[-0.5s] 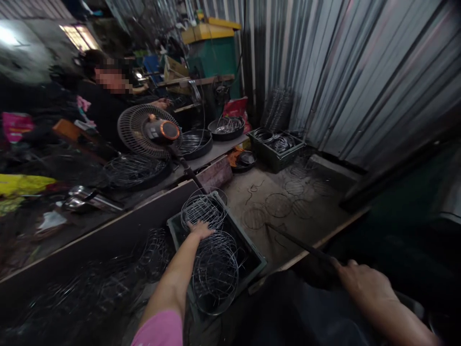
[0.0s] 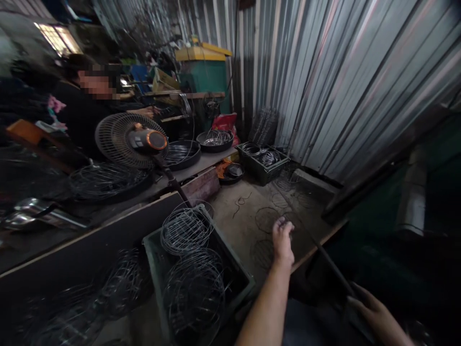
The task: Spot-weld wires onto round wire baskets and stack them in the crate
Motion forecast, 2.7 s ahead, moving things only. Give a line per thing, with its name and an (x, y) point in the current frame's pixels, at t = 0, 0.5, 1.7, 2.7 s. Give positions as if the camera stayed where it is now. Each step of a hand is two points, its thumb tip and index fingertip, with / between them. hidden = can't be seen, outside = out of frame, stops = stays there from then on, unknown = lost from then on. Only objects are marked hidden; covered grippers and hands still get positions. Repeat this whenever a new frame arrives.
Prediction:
long thin stick: (319, 246) (301, 212) (307, 170) (296, 190)
left hand: (290, 226)/(284, 220) (281, 217)/(277, 218) (285, 217)/(283, 217) (286, 219)/(285, 218)
right hand: (350, 290)/(349, 278) (311, 242)/(313, 243) (307, 211)/(307, 212) (295, 207)/(295, 210)

